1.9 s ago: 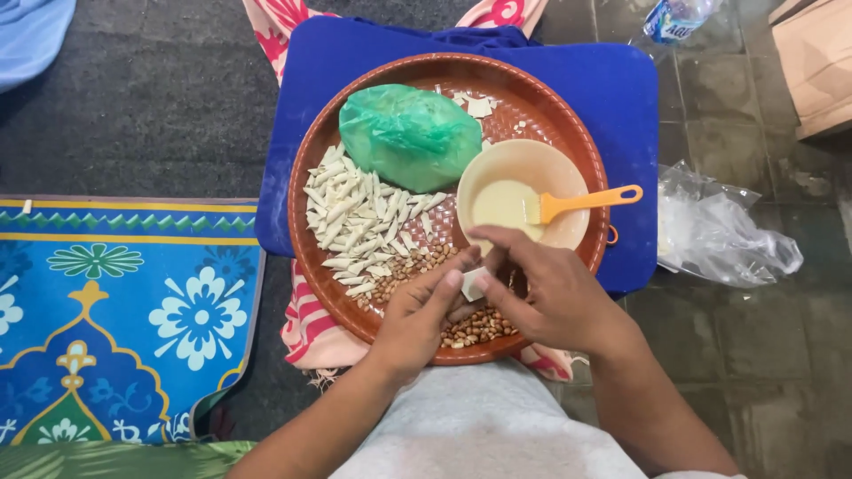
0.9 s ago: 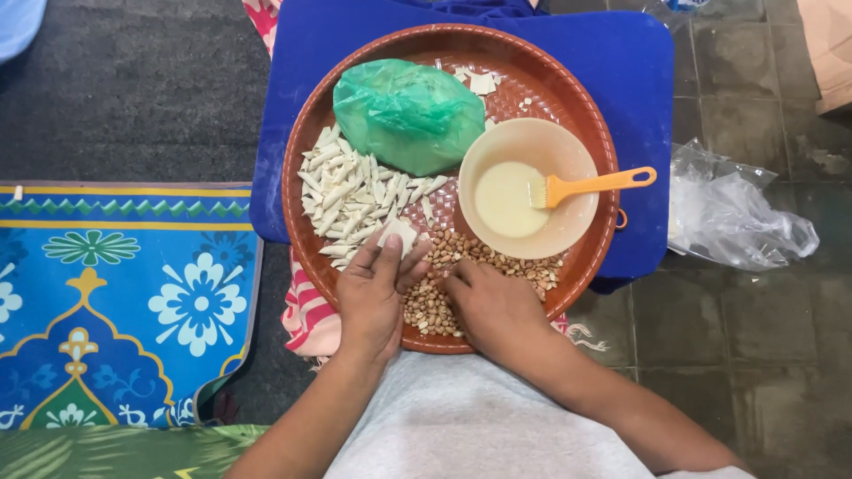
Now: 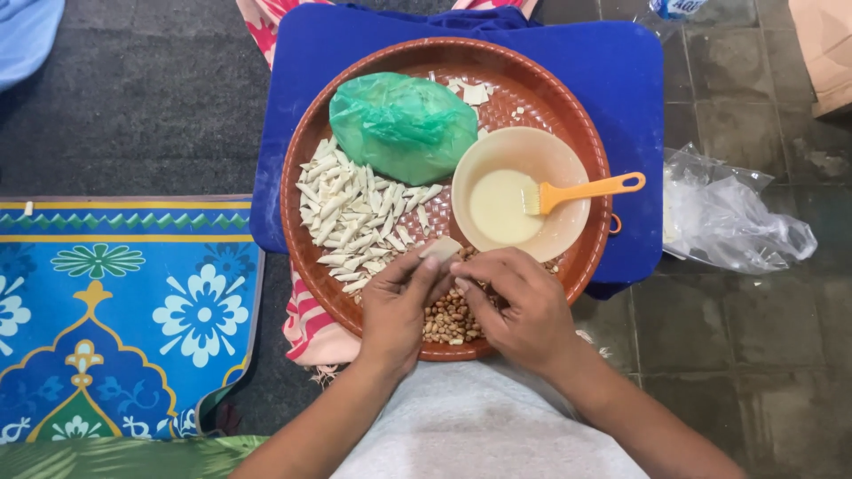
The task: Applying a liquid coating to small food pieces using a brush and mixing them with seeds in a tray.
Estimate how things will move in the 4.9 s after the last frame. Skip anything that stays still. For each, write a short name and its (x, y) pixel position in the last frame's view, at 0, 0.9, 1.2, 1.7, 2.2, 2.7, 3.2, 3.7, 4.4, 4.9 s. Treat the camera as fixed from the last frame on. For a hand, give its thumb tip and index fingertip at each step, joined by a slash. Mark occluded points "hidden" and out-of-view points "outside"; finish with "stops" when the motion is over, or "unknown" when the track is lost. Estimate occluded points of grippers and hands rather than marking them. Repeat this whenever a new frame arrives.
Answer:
small white dough wrapper: (442, 250) (457, 251) (458, 251) (466, 249) (450, 201) (472, 172) (477, 173) (483, 169) (490, 175) (492, 181)
orange pastry brush: (576, 192) (576, 192) (576, 192) (576, 192) (576, 192) (561, 190) (573, 194) (571, 212) (571, 215) (579, 214)
left hand: (432, 263)/(432, 244) (449, 272)/(440, 238) (450, 274)/(436, 235) (460, 272)/(439, 232) (444, 221)/(418, 187) (463, 180)/(448, 147) (470, 184)/(458, 148) (480, 180)/(472, 147) (481, 188)/(476, 148) (483, 192)/(477, 155)
right hand: (460, 280)/(452, 270) (464, 269)/(465, 262) (467, 267)/(466, 260) (476, 269)/(469, 261) (656, 206)/(697, 184) (577, 181)/(571, 175) (600, 201)/(586, 185) (598, 226)/(587, 207) (592, 219)/(583, 211) (607, 223)/(593, 208)

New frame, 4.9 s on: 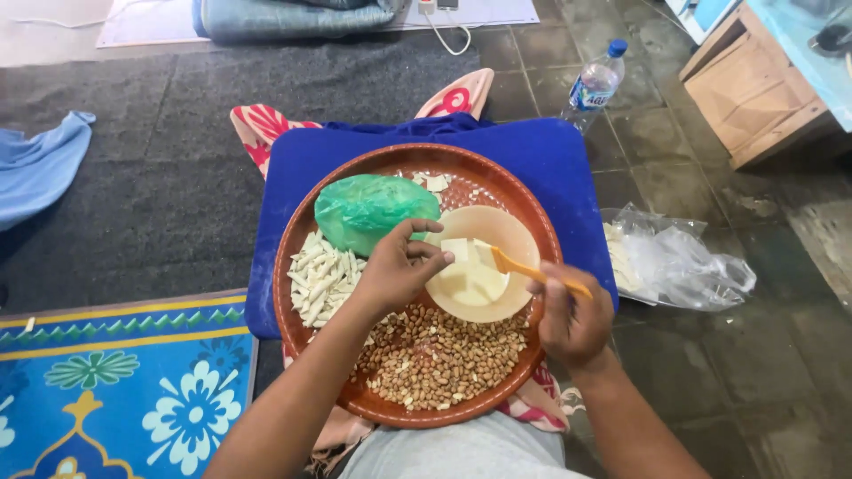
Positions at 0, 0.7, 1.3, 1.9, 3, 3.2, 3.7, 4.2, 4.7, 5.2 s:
orange pastry brush: (527, 271) (526, 276) (530, 270) (544, 262) (548, 263) (528, 264) (523, 261) (530, 265) (536, 266) (542, 268)
left hand: (449, 260)/(441, 230) (449, 266)/(439, 236) (452, 268)/(447, 250) (446, 259)/(424, 246) (446, 261)/(423, 249) (454, 264)/(429, 251) stops
right hand: (552, 277)/(540, 265) (557, 286)/(541, 274) (558, 277)/(546, 265) (584, 275)/(568, 258) (592, 274)/(577, 260) (567, 274)/(553, 262) (560, 272)/(546, 259) (568, 275)/(555, 262) (575, 278)/(560, 265) (580, 281)/(568, 268)

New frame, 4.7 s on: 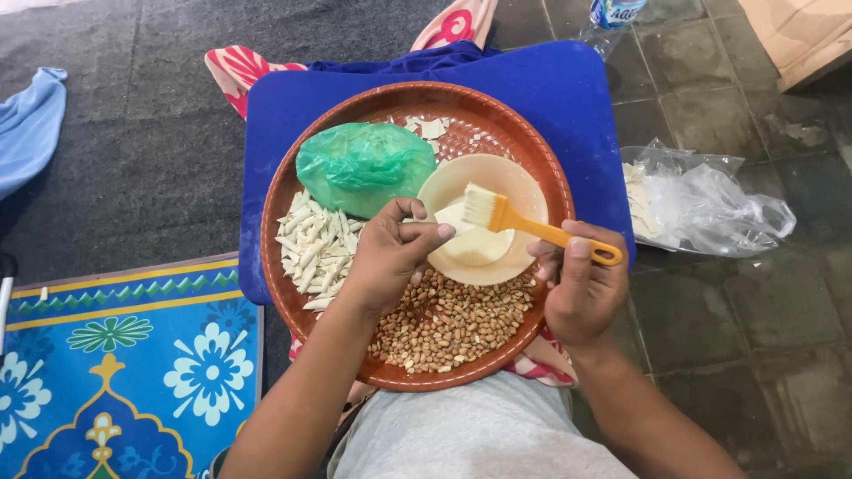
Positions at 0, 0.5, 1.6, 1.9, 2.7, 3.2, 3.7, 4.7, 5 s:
small white dough wrapper: (454, 218) (457, 223) (468, 251) (473, 254) (470, 249) (463, 250) (477, 262) (441, 257) (442, 254)
orange pastry brush: (539, 229) (546, 230) (535, 191) (522, 195) (511, 179) (506, 175) (525, 210) (499, 192) (499, 192)
left hand: (444, 230)/(417, 218) (447, 233)/(421, 220) (457, 261)/(439, 235) (460, 261)/(441, 236) (458, 258)/(437, 233) (450, 258)/(428, 233) (464, 269)/(443, 240) (435, 276)/(431, 249) (438, 272)/(434, 251)
right hand: (584, 239)/(568, 225) (591, 242)/(577, 227) (575, 145)/(547, 164) (550, 144)/(528, 168) (539, 127)/(525, 151) (548, 148)/(543, 153) (555, 172)/(541, 173) (534, 173)/(575, 134) (456, 285)/(447, 277)

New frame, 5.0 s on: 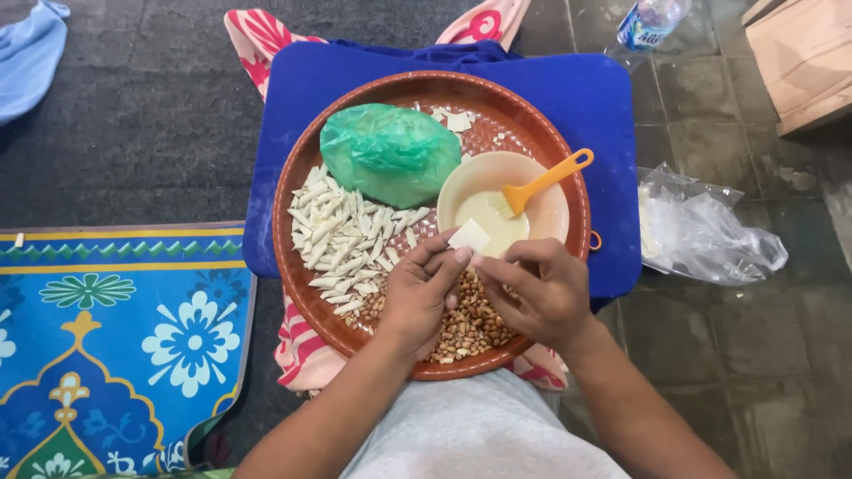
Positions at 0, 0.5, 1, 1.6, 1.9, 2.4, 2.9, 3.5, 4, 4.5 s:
small white dough wrapper: (469, 238) (475, 242) (474, 243) (477, 246) (483, 254) (490, 266) (483, 275) (483, 275) (476, 270) (472, 270)
left hand: (464, 255)/(459, 235) (469, 261)/(464, 244) (466, 264)/(464, 249) (469, 270)/(449, 238) (475, 280)/(450, 240) (482, 288)/(453, 244) (470, 285)/(443, 244) (475, 286)/(438, 246) (471, 284)/(430, 249) (470, 283)/(428, 247)
right hand: (484, 269)/(479, 259) (483, 263)/(480, 251) (484, 260)/(483, 254) (491, 257)/(488, 251) (489, 269)/(496, 261) (495, 279)/(493, 263) (498, 291)/(490, 268) (497, 300)/(487, 270) (491, 299)/(484, 272) (485, 298)/(478, 270)

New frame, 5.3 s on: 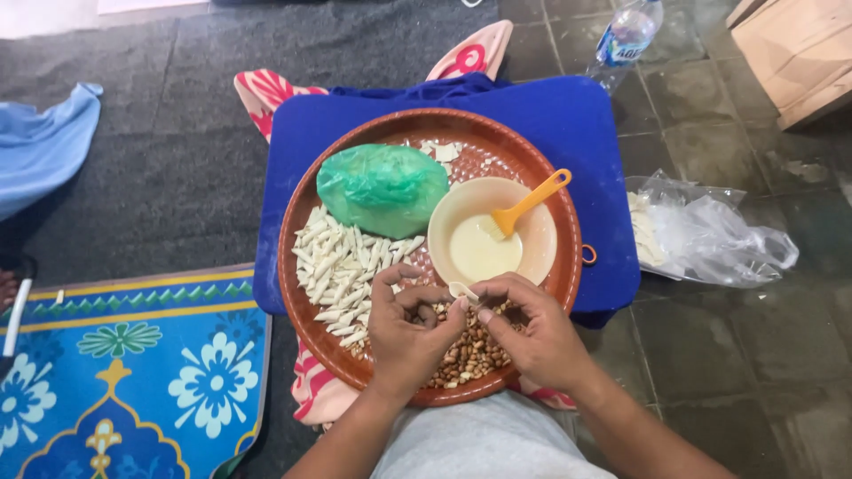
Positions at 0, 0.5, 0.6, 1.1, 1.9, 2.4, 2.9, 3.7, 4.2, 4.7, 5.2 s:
small white dough wrapper: (462, 293) (473, 301) (475, 302) (477, 316) (471, 305) (467, 283) (467, 301) (480, 306) (480, 317) (482, 309) (485, 306)
left hand: (462, 307)/(417, 275) (472, 312)/(427, 273) (474, 315)/(429, 274) (481, 325)/(431, 277) (480, 311)/(434, 270) (467, 298)/(429, 256) (466, 309)/(433, 262) (471, 319)/(442, 271) (470, 328)/(449, 278) (474, 326)/(446, 282) (476, 320)/(452, 280)
right hand: (480, 319)/(471, 298) (491, 317)/(478, 304) (492, 317)/(481, 305) (497, 318)/(483, 313) (483, 317)/(469, 299) (492, 317)/(476, 283) (490, 317)/(477, 301) (487, 317)/(489, 303) (490, 323)/(489, 314) (490, 318)/(491, 309) (492, 313)/(493, 307)

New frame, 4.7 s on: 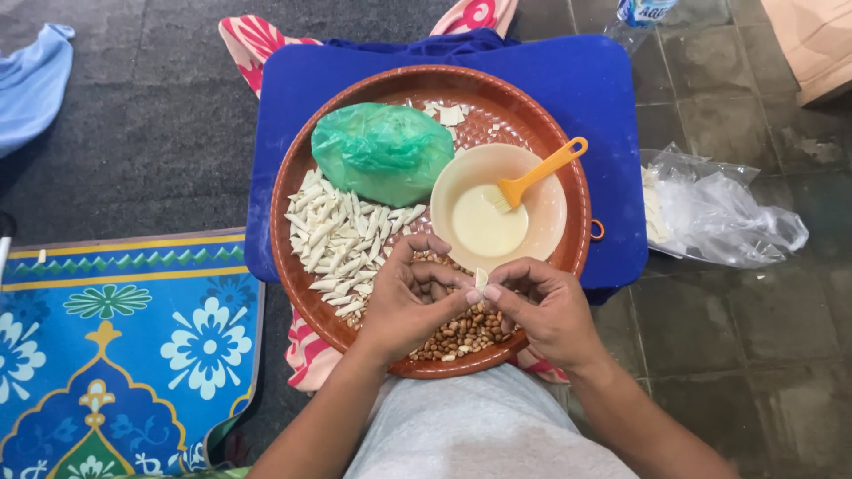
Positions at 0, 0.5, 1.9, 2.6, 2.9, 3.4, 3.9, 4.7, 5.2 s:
small white dough wrapper: (481, 279) (484, 276) (333, 193) (267, 150) (291, 166) (310, 198) (306, 180) (299, 179) (294, 172)
left hand: (472, 298)/(443, 250) (475, 291)/(450, 248) (331, 204)/(297, 169) (255, 161)/(229, 128) (287, 180)/(248, 143) (304, 205)/(285, 169) (298, 197)/(271, 156) (286, 189)/(266, 159) (282, 182)/(270, 158)
right hand: (489, 289)/(490, 280) (491, 284)/(493, 277) (504, 293)/(496, 282) (520, 288)/(517, 275) (525, 284)/(523, 273) (525, 284)/(522, 273) (545, 275)/(543, 265) (597, 242)/(593, 236) (607, 250)/(605, 243)

